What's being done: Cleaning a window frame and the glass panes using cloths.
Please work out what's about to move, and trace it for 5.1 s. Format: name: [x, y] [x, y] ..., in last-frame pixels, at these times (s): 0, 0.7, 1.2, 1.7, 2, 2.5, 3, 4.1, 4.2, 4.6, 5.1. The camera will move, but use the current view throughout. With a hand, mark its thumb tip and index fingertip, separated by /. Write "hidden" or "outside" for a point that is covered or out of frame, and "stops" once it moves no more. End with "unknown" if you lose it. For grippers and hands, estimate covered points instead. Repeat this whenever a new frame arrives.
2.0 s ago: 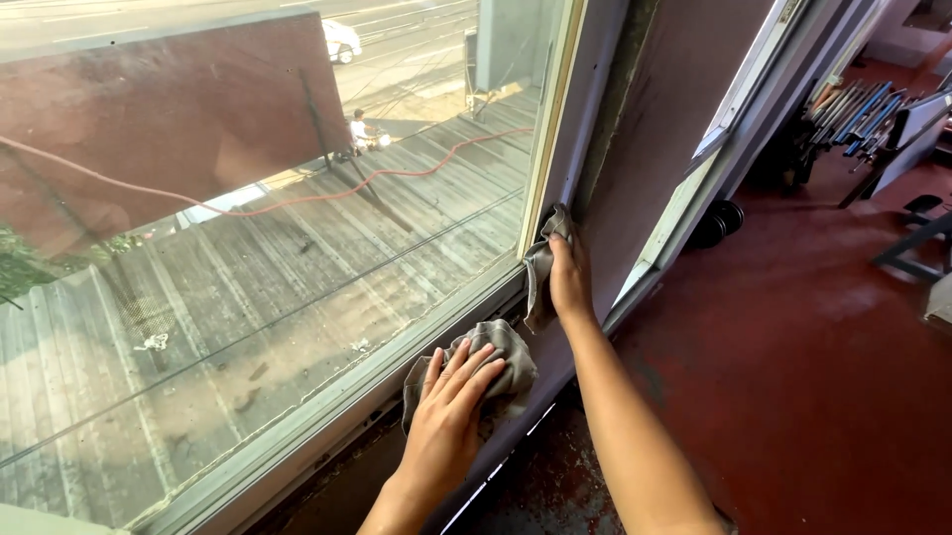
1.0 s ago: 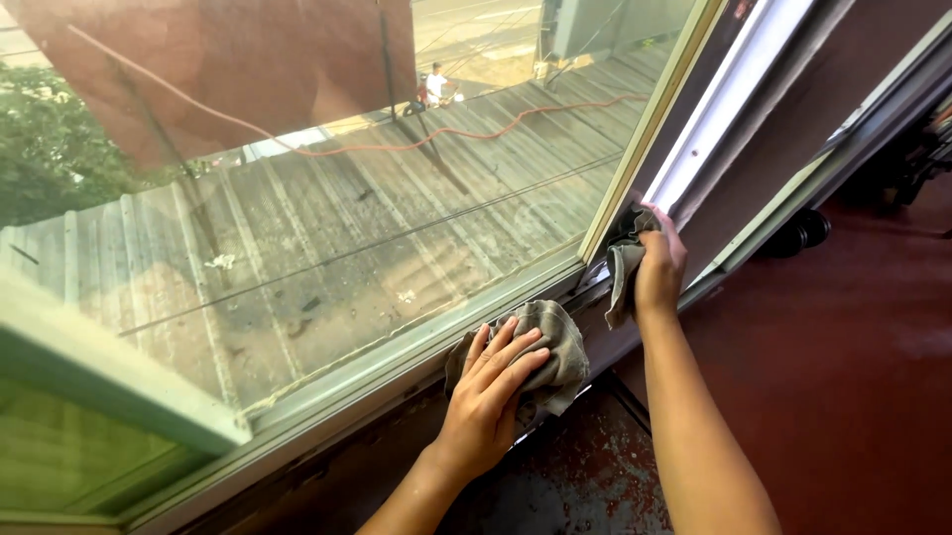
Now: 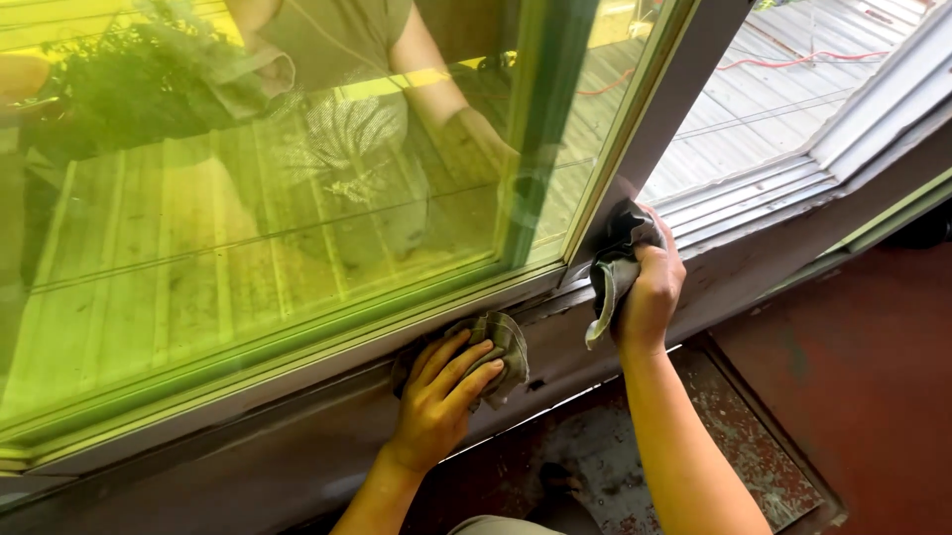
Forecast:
gray cleaning cloth: [473, 357] [559, 340] [611, 258] [699, 217] [706, 211] [583, 251] [701, 212] [564, 251] [564, 253] [556, 249] [564, 251]
gray cleaning cloth: [617, 270] [659, 250] [695, 232] [770, 193] [767, 188] [769, 184] [774, 181] [722, 211] [745, 209] [627, 232] [734, 204]
sliding glass window pane: [312, 186] [506, 157] stops
left hand: [486, 385]/[500, 364] [574, 370]/[592, 352] [660, 287]/[638, 230] [750, 253]/[736, 191] [767, 236]/[740, 190] [624, 253]/[600, 221] [746, 206]/[738, 184] [602, 238]/[580, 227] stops
right hand: [644, 255]/[630, 207] [657, 241]/[669, 201] [676, 233]/[667, 206] [759, 191]/[752, 174] [758, 185]/[754, 171] [761, 177]/[766, 173] [775, 173]/[764, 169] [709, 208]/[705, 189] [733, 193]/[734, 179] [604, 267]/[600, 233] [722, 193]/[730, 193]

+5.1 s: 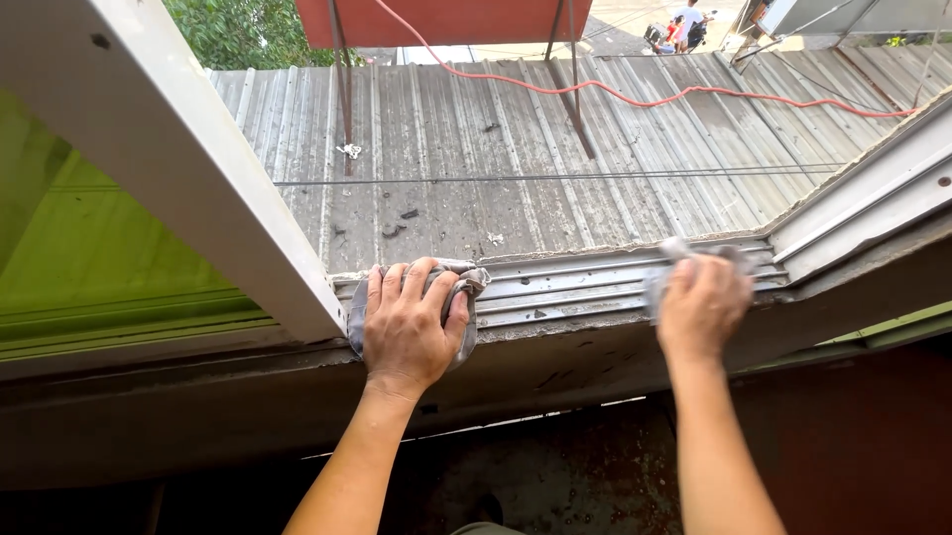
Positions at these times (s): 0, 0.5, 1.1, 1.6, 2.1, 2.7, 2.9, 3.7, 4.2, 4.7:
gray cleaning cloth: [684, 278] [633, 280] [520, 290] [627, 269] [662, 282] [520, 307] [636, 296] [683, 301] [627, 311] [581, 310]
right hand: [673, 262]/[683, 263] [631, 268]/[639, 260] [495, 319]/[506, 292] [601, 283]/[610, 274] [655, 272]/[660, 255] [502, 332]/[499, 315] [625, 293]/[624, 282] [670, 299]/[677, 291] [616, 321]/[624, 310] [566, 333]/[565, 325]

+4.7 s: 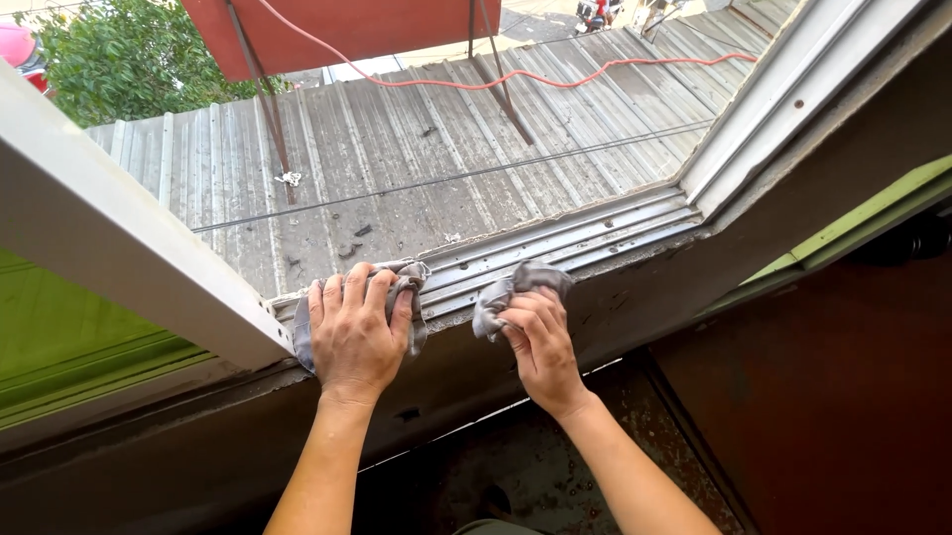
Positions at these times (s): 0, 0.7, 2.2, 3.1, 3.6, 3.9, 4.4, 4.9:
gray cleaning cloth: [364, 305] [375, 303] [587, 254] [473, 270] [384, 294] [389, 303] [451, 286] [562, 244]
gray cleaning cloth: [519, 294] [529, 261] [650, 234] [538, 258] [431, 300] [428, 304] [507, 261] [622, 219]
left hand: [409, 294]/[391, 281] [417, 320]/[403, 278] [623, 247]/[629, 217] [512, 287]/[515, 261] [430, 327]/[428, 296] [437, 336]/[435, 302] [507, 305]/[503, 270] [605, 259]/[604, 228]
right hand: [508, 319]/[507, 312] [497, 279]/[501, 244] [663, 245]/[648, 225] [526, 270]/[518, 237] [412, 324]/[400, 293] [416, 328]/[402, 297] [511, 284]/[492, 253] [629, 232]/[602, 214]

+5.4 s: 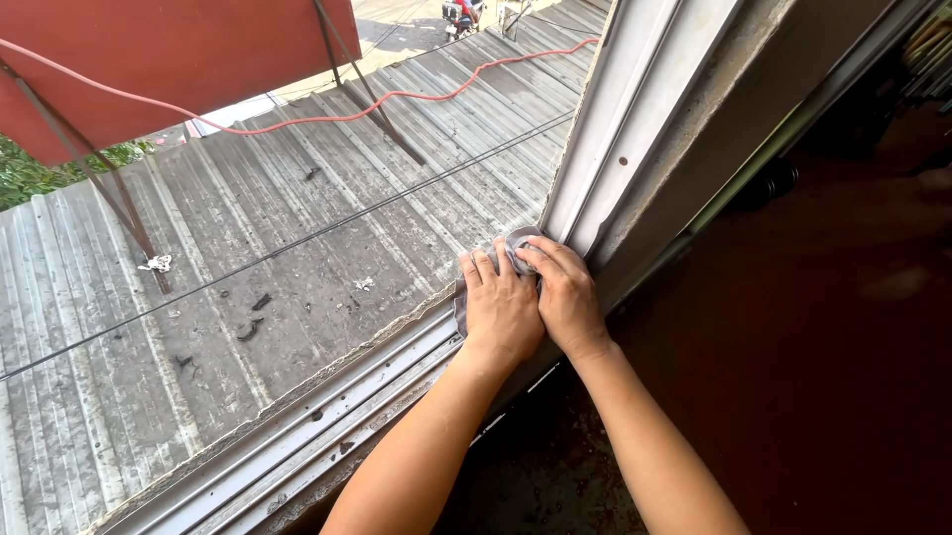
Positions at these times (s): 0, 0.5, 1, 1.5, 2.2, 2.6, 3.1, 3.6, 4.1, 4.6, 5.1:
gray cleaning cloth: [483, 290] [487, 285] [396, 376] [353, 420] [357, 429] [419, 369] [485, 297] [495, 278] [434, 341] [355, 431] [350, 449]
gray cleaning cloth: [531, 250] [542, 255] [464, 355] [370, 447] [395, 423] [469, 344] [532, 265] [542, 249] [509, 316] [410, 433] [385, 460]
left hand: [529, 288]/[520, 258] [530, 288]/[528, 262] [447, 391]/[450, 353] [389, 447]/[384, 404] [404, 442]/[408, 392] [467, 380]/[469, 338] [528, 302]/[527, 272] [538, 291]/[537, 261] [484, 359]/[485, 326] [396, 455]/[386, 413] [389, 481]/[386, 431]
right hand: [540, 262]/[514, 251] [540, 274]/[512, 252] [455, 378]/[422, 354] [372, 478]/[327, 458] [406, 433]/[370, 422] [483, 352]/[450, 343] [545, 272]/[521, 262] [554, 261]/[530, 241] [496, 330]/[475, 297] [392, 453]/[378, 413] [374, 481]/[352, 448]

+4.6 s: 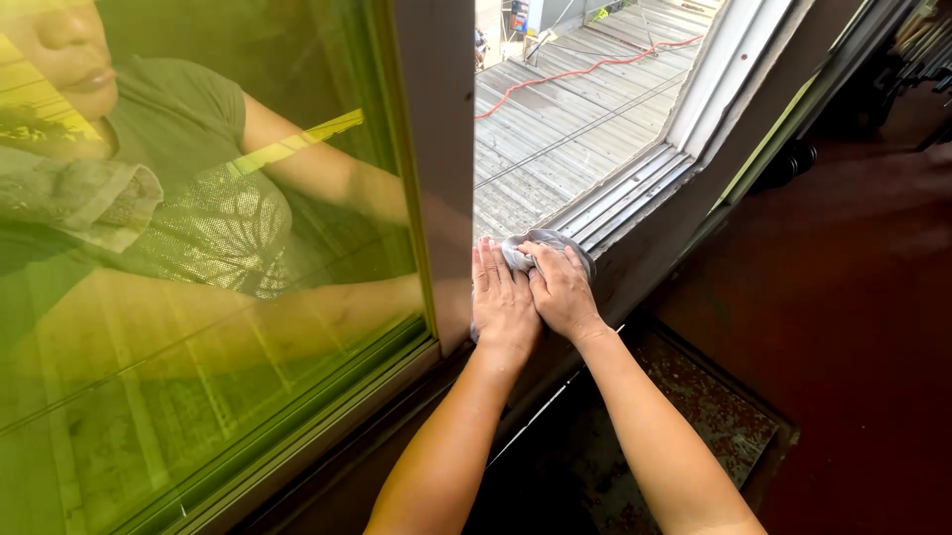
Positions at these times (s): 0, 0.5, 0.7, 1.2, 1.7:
gray cleaning cloth: [498, 270] [494, 285] [495, 281] [552, 216] [577, 187]
gray cleaning cloth: [544, 256] [536, 264] [539, 248] [593, 179] [616, 153]
left hand: [533, 278]/[517, 260] [528, 299]/[517, 273] [539, 280]/[527, 257] [594, 208]/[584, 193] [616, 183]/[607, 167]
right hand: [533, 273]/[520, 246] [528, 281]/[511, 260] [542, 257]/[524, 238] [597, 189]/[583, 171] [618, 164]/[606, 146]

